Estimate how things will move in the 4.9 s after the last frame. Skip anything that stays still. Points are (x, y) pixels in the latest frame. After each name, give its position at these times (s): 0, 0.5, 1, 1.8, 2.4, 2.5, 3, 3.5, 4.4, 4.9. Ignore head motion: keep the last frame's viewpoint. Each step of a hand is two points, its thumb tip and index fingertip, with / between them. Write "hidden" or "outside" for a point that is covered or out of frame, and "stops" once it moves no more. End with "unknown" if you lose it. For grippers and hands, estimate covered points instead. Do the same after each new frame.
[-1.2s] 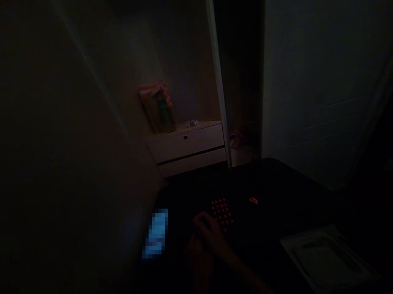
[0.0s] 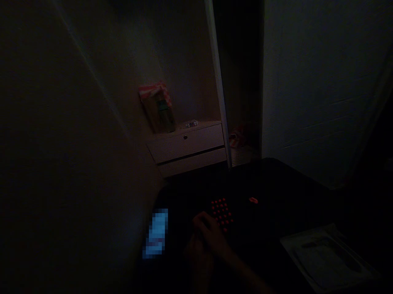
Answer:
left hand: (203, 240)/(207, 235) (203, 240)/(206, 235) (203, 241)/(207, 235) (203, 240)/(207, 235) (202, 241)/(206, 237) (201, 241)/(206, 237) (203, 240)/(206, 235) (203, 241)/(206, 235) (210, 234)/(203, 225) (208, 235)/(203, 231)

